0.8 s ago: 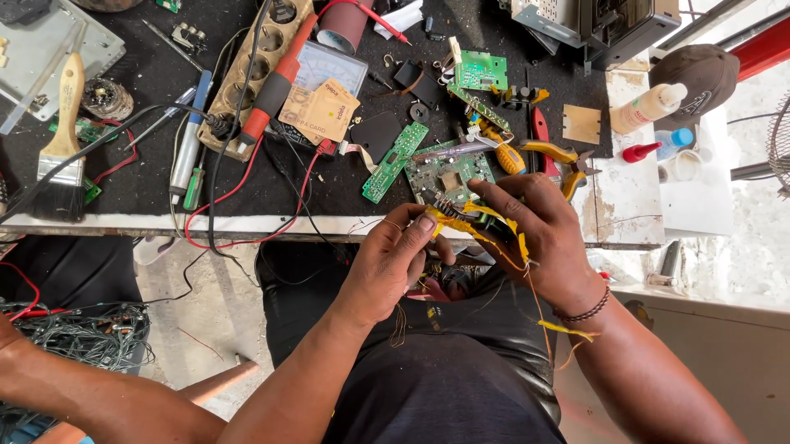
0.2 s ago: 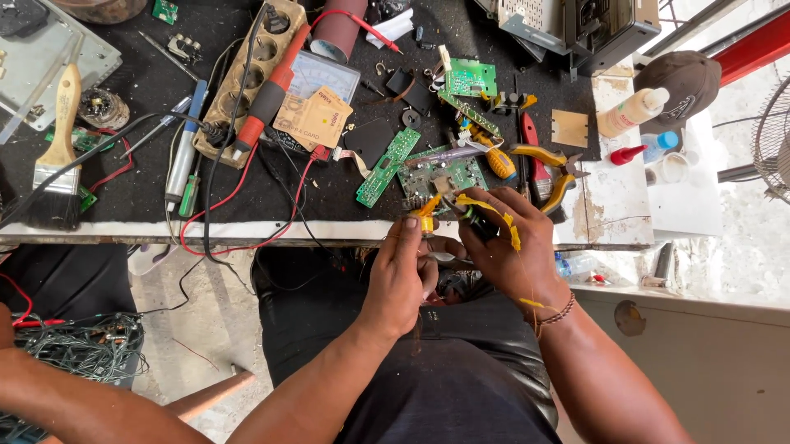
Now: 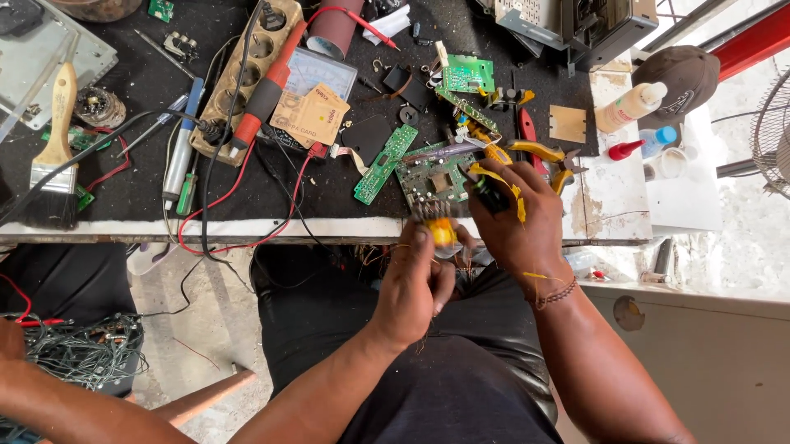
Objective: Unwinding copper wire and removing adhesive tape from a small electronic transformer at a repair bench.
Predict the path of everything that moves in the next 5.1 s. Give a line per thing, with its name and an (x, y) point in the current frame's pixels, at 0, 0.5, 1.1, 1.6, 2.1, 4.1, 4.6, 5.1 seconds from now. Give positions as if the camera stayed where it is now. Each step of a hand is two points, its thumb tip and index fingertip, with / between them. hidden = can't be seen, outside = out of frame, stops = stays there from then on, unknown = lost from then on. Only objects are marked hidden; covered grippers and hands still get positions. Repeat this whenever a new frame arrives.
small yellow-taped transformer: (438, 228) (480, 233) (374, 148) (387, 146) (280, 129) (543, 303) (513, 312) (389, 172)
green-handled wire cutters: (489, 191) (494, 186) (501, 181) stops
thin copper wire: (421, 338) (424, 342) (410, 303) (425, 282) (412, 204) hidden hidden (481, 323)
left hand: (419, 234)/(456, 229) (458, 239)/(489, 238) (353, 162)/(401, 152) (361, 147)/(410, 144) (247, 143)/(309, 122) (529, 308)/(554, 288) (504, 316)/(523, 302) (375, 192)/(420, 161)
right hand: (472, 191)/(478, 165) (490, 180)/(487, 135) (480, 186)/(478, 123) (454, 223)/(468, 150) (459, 222)/(448, 222) unknown

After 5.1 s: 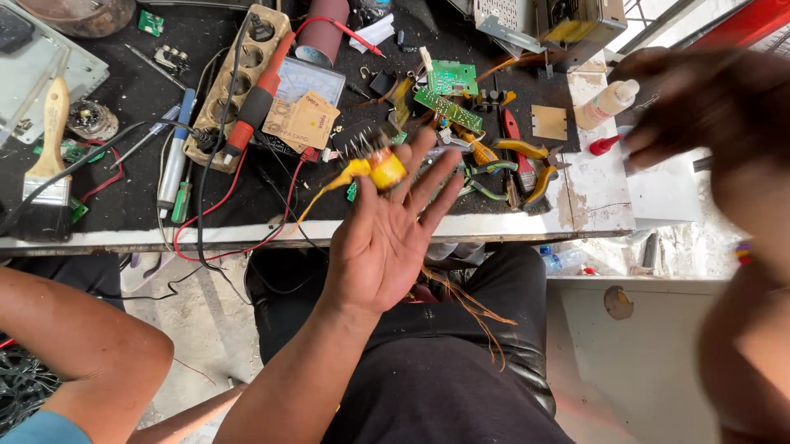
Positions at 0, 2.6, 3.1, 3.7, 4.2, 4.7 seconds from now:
small yellow-taped transformer: (381, 164) (379, 237) (419, 225) (417, 230) (426, 233) (431, 240)
thin copper wire: (475, 308) outside hidden hidden hidden hidden
left hand: (368, 183)/(410, 153) (370, 247)/(389, 244) (419, 240)/(419, 217) (424, 240)/(413, 223) (428, 239)/(413, 234) (450, 254)/(420, 245)
right hand: (628, 103)/(602, 100) (568, 12)/outside (516, 234)/(465, 210) (460, 263)/(457, 210) (448, 245)/(443, 240) (456, 251)/(457, 236)

